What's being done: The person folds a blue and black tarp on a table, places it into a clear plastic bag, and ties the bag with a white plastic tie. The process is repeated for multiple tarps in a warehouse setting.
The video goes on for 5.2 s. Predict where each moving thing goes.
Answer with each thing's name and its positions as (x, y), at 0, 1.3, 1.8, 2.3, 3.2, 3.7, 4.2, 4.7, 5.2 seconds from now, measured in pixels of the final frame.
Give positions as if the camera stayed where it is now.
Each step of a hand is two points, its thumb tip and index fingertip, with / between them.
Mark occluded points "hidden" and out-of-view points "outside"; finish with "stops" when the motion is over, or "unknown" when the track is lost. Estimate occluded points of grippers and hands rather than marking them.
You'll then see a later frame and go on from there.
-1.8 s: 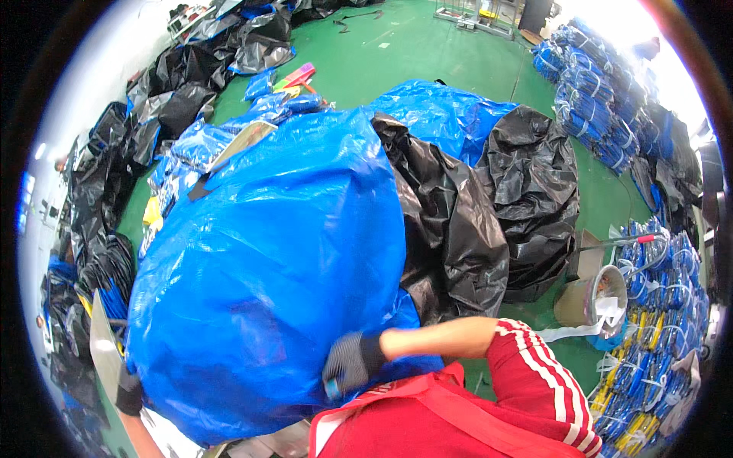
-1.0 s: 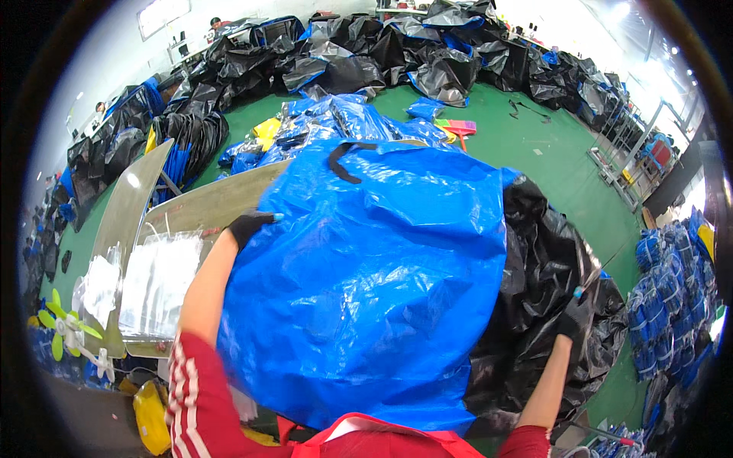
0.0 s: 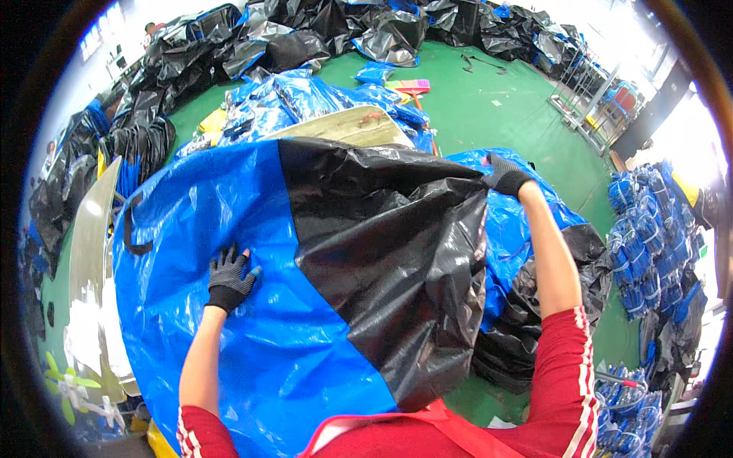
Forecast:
blue and black tarp: (300, 281) (324, 282) (307, 269) (293, 296) (251, 340) (293, 302) (288, 283) (284, 269) (274, 258)
left hand: (257, 271)/(247, 250) (417, 270)/(416, 235) (420, 275)/(410, 236) (250, 330)/(220, 299) outside (165, 441)/(145, 427) (357, 393)/(375, 374) (174, 245)/(163, 232) (260, 251)/(265, 222)
right hand: (483, 169)/(485, 162) (517, 193)/(523, 179) (456, 218)/(463, 212) (374, 223)/(386, 186) (409, 212)/(410, 170) (398, 221)/(395, 185) (373, 194)/(395, 168) (378, 181)/(381, 158) (346, 138)/(327, 124)

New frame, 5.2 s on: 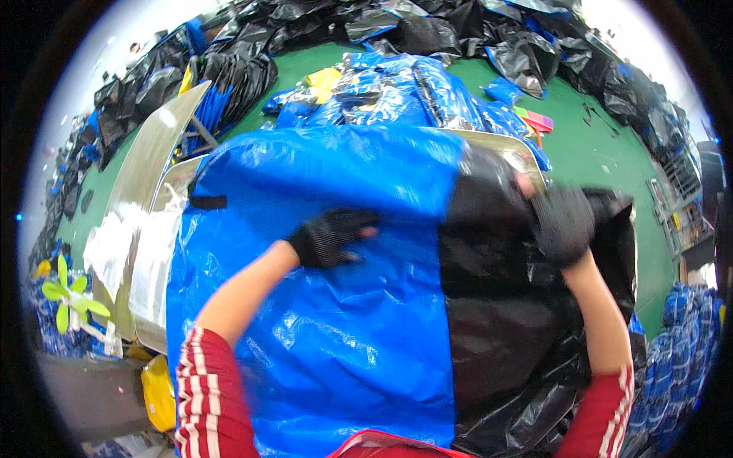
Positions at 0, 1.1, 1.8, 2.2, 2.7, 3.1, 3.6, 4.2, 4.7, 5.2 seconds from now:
blue and black tarp: (384, 292) (349, 268) (345, 332) (416, 313) (450, 329) (426, 344) (387, 348) (389, 283) (422, 305) (421, 301)
left hand: (359, 264)/(376, 232) (253, 213)/(231, 183) (167, 280)/(159, 261) (304, 294)/(316, 268) (422, 313)/(446, 257) (428, 313)/(444, 259) (197, 286)/(179, 270) (160, 231)/(153, 238) (408, 255)/(426, 226) (445, 364)/(467, 346)
right hand: (529, 200)/(518, 172) (361, 157)/(369, 140) (372, 353)/(346, 339) (416, 375)/(401, 357) (592, 316)/(594, 298) (565, 265)/(575, 225) (526, 289)/(552, 256) (577, 191)/(591, 191) (553, 285)/(554, 264) (523, 283)/(530, 278)

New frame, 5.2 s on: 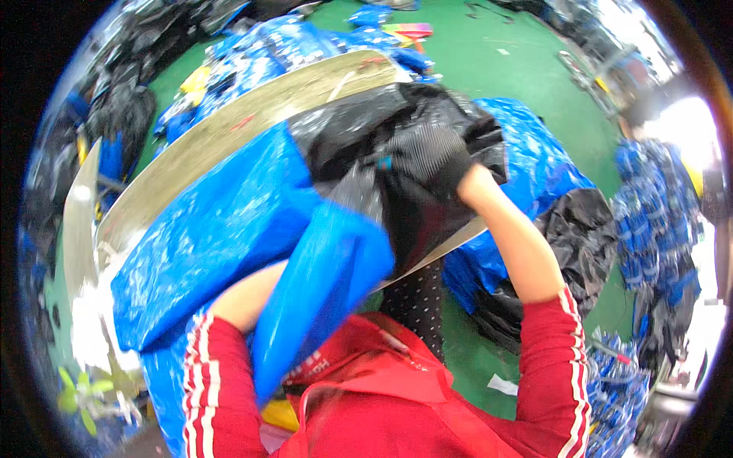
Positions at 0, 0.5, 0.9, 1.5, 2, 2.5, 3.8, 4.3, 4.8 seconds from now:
blue and black tarp: (304, 223) (244, 271) (263, 262) (294, 243) (300, 233) (271, 263) (288, 240) (304, 229) (306, 237)
left hand: (363, 274)/(377, 248) (179, 413)/(168, 395) (167, 376)/(162, 378) (300, 248)/(314, 227) (358, 249)/(372, 229) (158, 376)/(162, 365) (217, 294)/(200, 274) (316, 263)/(303, 216) (355, 246)/(335, 196)
right hand: (387, 165)/(399, 158) (386, 157)/(396, 149) (390, 166)/(402, 155) (409, 268)/(390, 244) (360, 177)/(369, 162) (387, 151)/(397, 147) (369, 162)/(388, 159) (429, 158)/(441, 154) (454, 194)/(465, 179)

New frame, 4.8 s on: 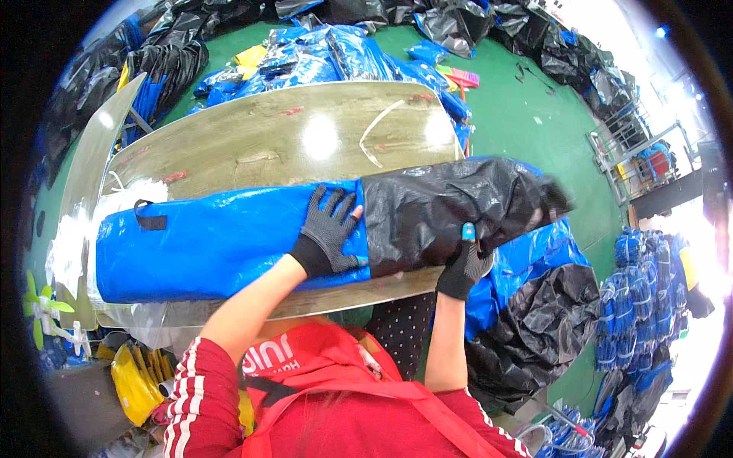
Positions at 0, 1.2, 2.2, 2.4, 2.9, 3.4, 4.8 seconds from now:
blue and black tarp: (321, 235) (236, 263) (278, 235) (329, 234) (338, 229) (331, 237) (399, 276)
clear plastic bag: hidden hidden (159, 274) (159, 274) (159, 274) (159, 274) (232, 272)
left hand: (360, 258)/(357, 207) (141, 278)/(117, 276) (195, 168)/(212, 141) (401, 194)/(373, 175) (391, 251)/(406, 206) (386, 233)/(394, 205) (266, 254)/(266, 233)
right hand: (466, 235)/(478, 225) (226, 259)/(225, 228) (241, 241)/(251, 223) (263, 266)/(259, 252) (294, 242)/(285, 225) (367, 178)/(370, 163) (444, 285)/(436, 278)

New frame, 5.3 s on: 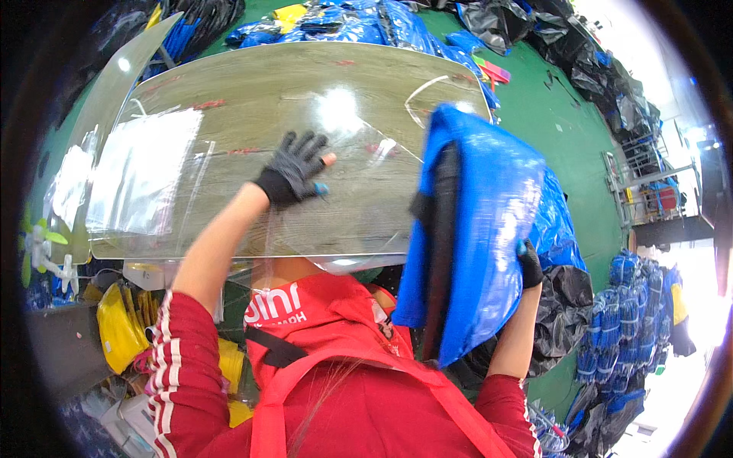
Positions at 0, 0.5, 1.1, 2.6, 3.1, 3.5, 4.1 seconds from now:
blue and black tarp: (472, 229) (467, 270) (458, 277) (459, 279) (458, 280) (460, 279) (350, 268)
clear plastic bag: (338, 183) (347, 164) (342, 159) (344, 158) (342, 158) (342, 157) (356, 140)
left hand: (321, 188)/(327, 154) (379, 229)/(375, 197) (371, 213)/(365, 205) (371, 205)/(366, 202) (371, 202)/(368, 199) (369, 190)/(365, 188) (345, 190)/(361, 171)
right hand: (516, 246)/(505, 231) (506, 271)/(498, 263) (498, 272)/(490, 261) (499, 273)/(489, 264) (499, 275)/(488, 263) (499, 274)/(489, 263) (425, 242)/(419, 233)

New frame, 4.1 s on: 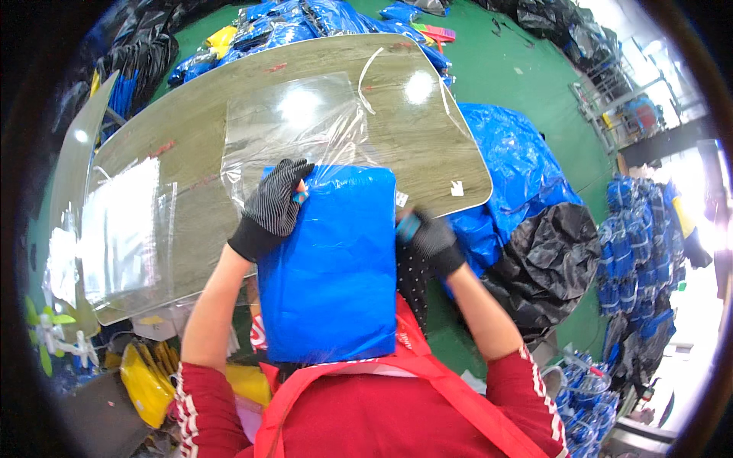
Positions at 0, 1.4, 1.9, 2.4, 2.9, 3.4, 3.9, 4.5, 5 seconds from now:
blue and black tarp: (330, 263) (335, 262) (371, 268) (386, 257) (384, 268) (388, 265) (344, 272) (347, 272) (365, 269)
clear plastic bag: (298, 137) (344, 177) (368, 187) (386, 184) (382, 185) (382, 201) (339, 219) (348, 233) (361, 237)
left hand: (303, 189)/(314, 166) (305, 270)/(286, 240) (323, 254)/(319, 229) (337, 311)/(331, 273) (334, 248)/(327, 221) (338, 274)/(324, 234) (291, 279)/(307, 256) (299, 286)/(300, 260) (294, 263)/(289, 237)
right hand: (399, 217)/(394, 210) (380, 267)/(382, 234) (419, 284)/(410, 270) (429, 237)/(428, 233) (448, 235)/(429, 222) (440, 229)/(424, 220) (399, 256)/(394, 238) (404, 249)/(392, 232) (422, 211)/(406, 205)

